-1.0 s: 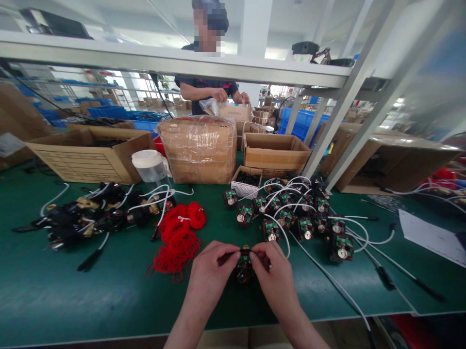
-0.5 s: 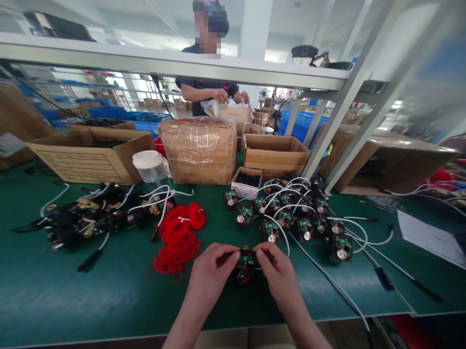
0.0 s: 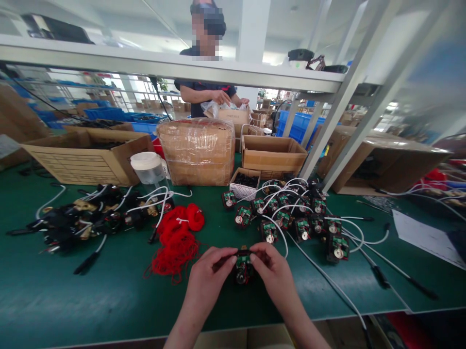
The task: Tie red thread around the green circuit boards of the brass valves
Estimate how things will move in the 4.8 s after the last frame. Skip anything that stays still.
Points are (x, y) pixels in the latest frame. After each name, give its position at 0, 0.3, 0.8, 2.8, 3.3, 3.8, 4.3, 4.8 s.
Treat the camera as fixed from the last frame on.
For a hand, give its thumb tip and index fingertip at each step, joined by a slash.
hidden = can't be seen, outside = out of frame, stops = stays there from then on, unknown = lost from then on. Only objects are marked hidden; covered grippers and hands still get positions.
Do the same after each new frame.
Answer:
left hand: (234, 258)/(238, 253) (233, 273)/(235, 253) (237, 284)/(236, 252) (240, 275)/(242, 250) (238, 283)/(244, 251) stops
right hand: (252, 256)/(251, 252) (258, 269)/(251, 253) (254, 283)/(251, 253) (255, 192)/(255, 196) (259, 268)/(262, 276) (255, 277)/(254, 275) (253, 277)/(254, 284) (253, 274)/(255, 280)

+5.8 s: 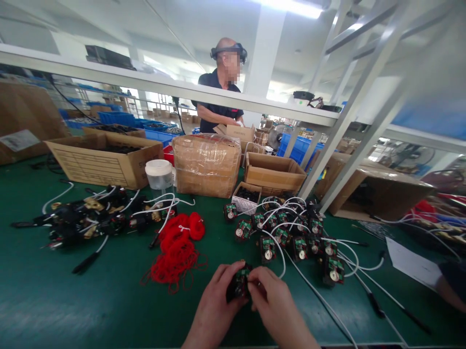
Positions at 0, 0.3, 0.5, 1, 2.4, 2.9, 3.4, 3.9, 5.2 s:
right hand: (252, 285)/(247, 289) (249, 286)/(248, 290) (256, 284)/(252, 298) (251, 285)/(246, 279) (247, 286)/(246, 286) (250, 289)/(245, 290) (252, 286)/(243, 283) (248, 285)/(247, 290) (248, 288)/(249, 288)

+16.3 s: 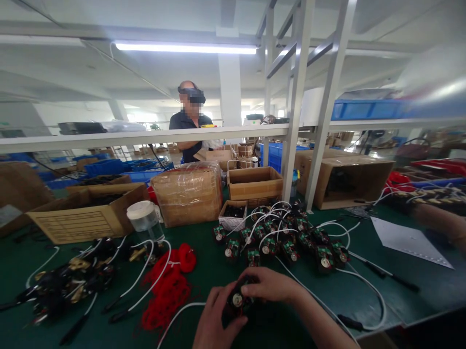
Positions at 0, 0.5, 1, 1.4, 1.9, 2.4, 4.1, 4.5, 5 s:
black valve with green circuit board and white cable: (240, 298) (241, 302) stops
piece of red thread: hidden hidden hidden hidden hidden hidden (180, 251) (194, 248) (198, 271)
left hand: (238, 318)/(236, 284) (235, 317)/(229, 305) (243, 319)/(240, 285) (240, 325)/(228, 287) (168, 341)/outside (167, 318)/(173, 324) (173, 243)/(191, 245) (191, 289)/(193, 282) (176, 272)/(195, 261)
right hand: (240, 291)/(238, 286) (238, 274)/(233, 283) (245, 280)/(238, 287) (246, 281)/(241, 284) (253, 271)/(252, 271) (254, 271)/(254, 273) (182, 253)/(182, 258) (193, 237)/(194, 240) (197, 272)/(199, 273)

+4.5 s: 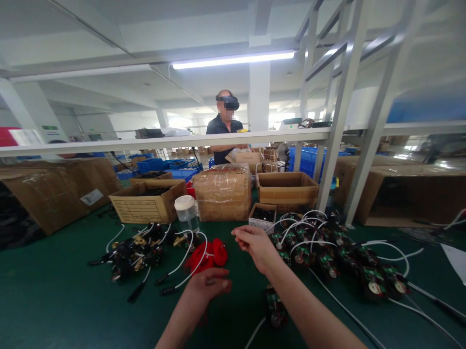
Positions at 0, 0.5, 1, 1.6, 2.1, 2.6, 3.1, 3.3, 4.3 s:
piece of red thread: (232, 242) (238, 264) (265, 269) (267, 285) (281, 308) (285, 336) (279, 302) (277, 296) (274, 290)
left hand: (230, 280)/(228, 274) (218, 261)/(232, 255) (233, 278)/(255, 265) (242, 282)/(263, 272) (260, 315)/(275, 304) unknown
right hand: (234, 233)/(232, 236) (242, 264)/(242, 266) (269, 269)/(265, 277) (274, 286)/(269, 285) (292, 316)/(288, 322) (298, 335)/(295, 340) (292, 304)/(290, 308) (289, 299)/(287, 302) (286, 295)/(284, 296)

